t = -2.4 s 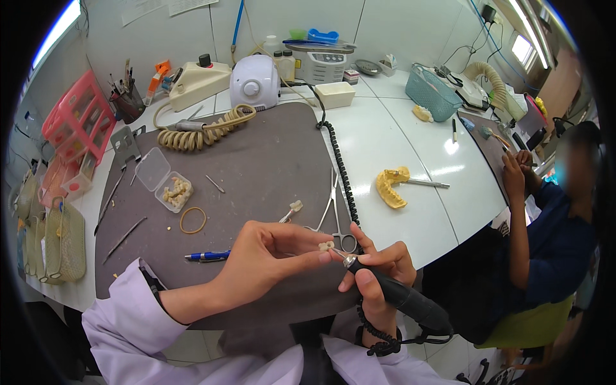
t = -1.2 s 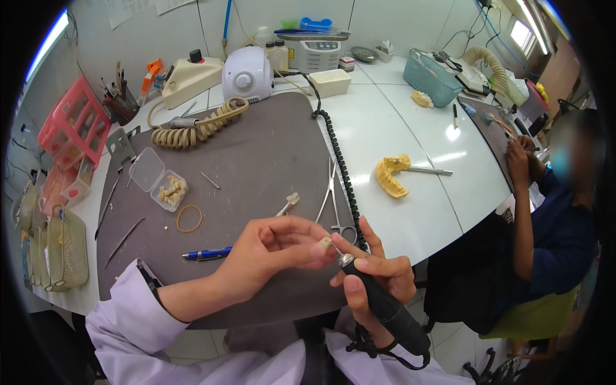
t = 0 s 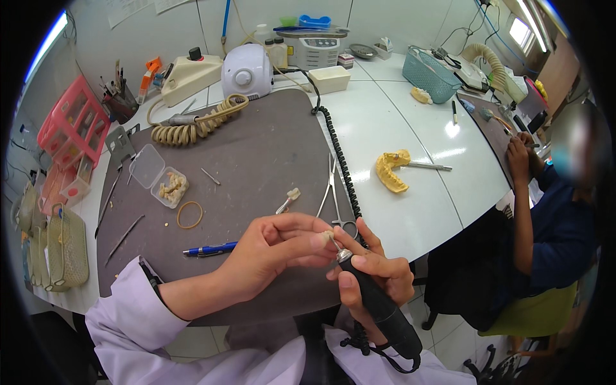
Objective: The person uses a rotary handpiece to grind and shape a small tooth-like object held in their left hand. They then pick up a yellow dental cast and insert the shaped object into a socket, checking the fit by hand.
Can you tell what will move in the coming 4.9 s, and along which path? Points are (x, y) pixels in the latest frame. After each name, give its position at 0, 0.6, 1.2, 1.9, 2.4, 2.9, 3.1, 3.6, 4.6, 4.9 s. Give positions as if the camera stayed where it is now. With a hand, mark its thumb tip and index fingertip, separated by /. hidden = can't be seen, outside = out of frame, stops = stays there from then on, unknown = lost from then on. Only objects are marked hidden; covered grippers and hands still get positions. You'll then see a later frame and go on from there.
black rotary handpiece: (381, 306) (382, 306) (389, 305) (400, 295) (414, 287) (406, 294) (405, 294) (399, 294) stops
small ivory tooth-like piece: (327, 236) (332, 236) (331, 237) (246, 151) (336, 250) (330, 243) stops
left hand: (320, 237)/(332, 232) (323, 239)/(335, 231) (324, 237)/(336, 232) (245, 172)/(260, 159) (330, 267)/(332, 242) (326, 260)/(328, 232) stops
right hand: (335, 270)/(357, 258) (338, 268)/(362, 257) (349, 274)/(375, 258) (380, 266)/(390, 250) (394, 255)/(400, 241) (380, 274)/(396, 256) (371, 276)/(387, 259) (363, 278)/(374, 261) (361, 273)/(372, 259) (361, 271)/(371, 258)

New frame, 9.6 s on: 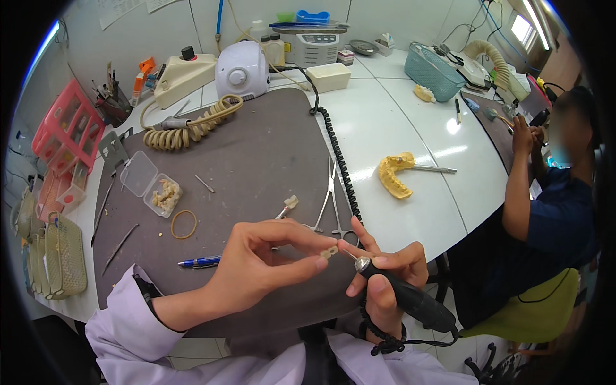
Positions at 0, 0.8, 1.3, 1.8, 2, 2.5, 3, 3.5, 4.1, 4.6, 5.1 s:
small ivory tooth-like piece: (329, 252) (327, 254) (326, 254) (326, 254) (327, 254) (327, 253) (326, 253) (325, 249) (307, 235) (307, 249) (297, 252)
left hand: (320, 267)/(330, 241) (321, 271)/(327, 244) (320, 271)/(326, 243) (321, 271)/(327, 245) (321, 271)/(327, 245) (320, 270)/(326, 244) (321, 272)/(327, 245) (321, 265)/(325, 243) (302, 234)/(313, 227) (300, 251)/(311, 240) (291, 251)/(301, 246)
right hand: (369, 278)/(383, 260) (356, 281)/(371, 267) (354, 279)/(370, 264) (355, 278)/(370, 264) (355, 279)/(370, 265) (356, 278)/(371, 264) (356, 278)/(370, 264) (362, 276)/(375, 264) (366, 265)/(376, 251) (361, 267)/(373, 252) (355, 264)/(368, 253)

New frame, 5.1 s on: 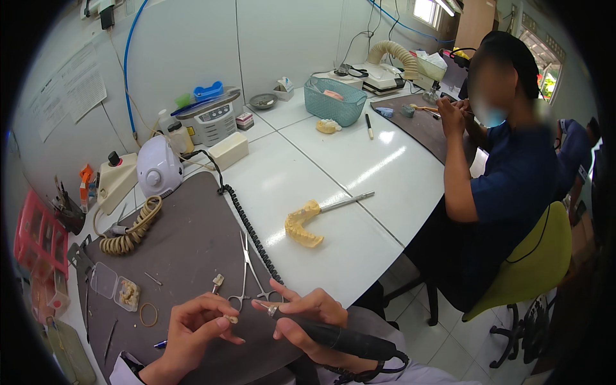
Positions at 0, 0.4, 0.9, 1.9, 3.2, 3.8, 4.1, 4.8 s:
black rotary handpiece: (334, 337) (336, 339) (333, 339) (333, 337) (334, 356) (332, 357) (331, 353) (332, 348)
small ivory tooth-like piece: (231, 320) (228, 318) (229, 322) (228, 314) (263, 327) (263, 326) (261, 325) (258, 324)
left hand: (226, 320)/(233, 314) (224, 321)/(228, 309) (224, 323)/(218, 313) (225, 314)/(229, 308) (255, 339)/(263, 316) (257, 339)/(262, 318) (256, 337)/(259, 316) (255, 336)/(256, 315)
right hand: (280, 319)/(287, 308) (278, 320)/(283, 309) (277, 322)/(280, 308) (277, 319)/(280, 305) (299, 351)/(307, 328) (292, 349)/(298, 329) (290, 346)/(296, 326) (294, 337)/(302, 323)

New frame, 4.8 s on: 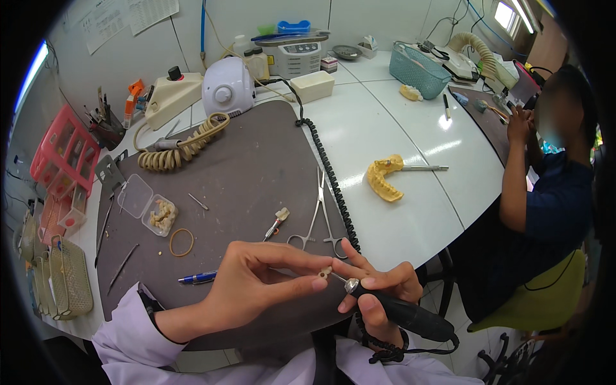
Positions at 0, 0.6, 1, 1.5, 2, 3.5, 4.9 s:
right hand: (368, 293)/(373, 279) (356, 293)/(364, 281) (365, 295)/(375, 280) (354, 295)/(364, 279) (366, 296)/(375, 279) (357, 299)/(370, 280) (360, 297)/(371, 277)

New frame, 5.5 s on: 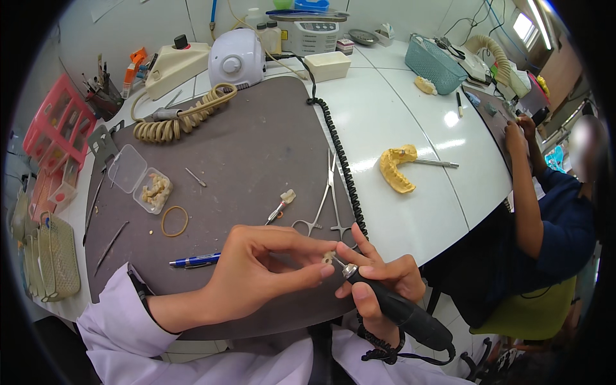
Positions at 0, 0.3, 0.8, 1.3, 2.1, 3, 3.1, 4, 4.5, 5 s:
left hand: (322, 274)/(332, 246) (323, 273)/(329, 247) (327, 272)/(311, 253) (326, 271)/(316, 263) (321, 272)/(309, 266) (322, 270)/(310, 264) (324, 269)/(313, 262) stops

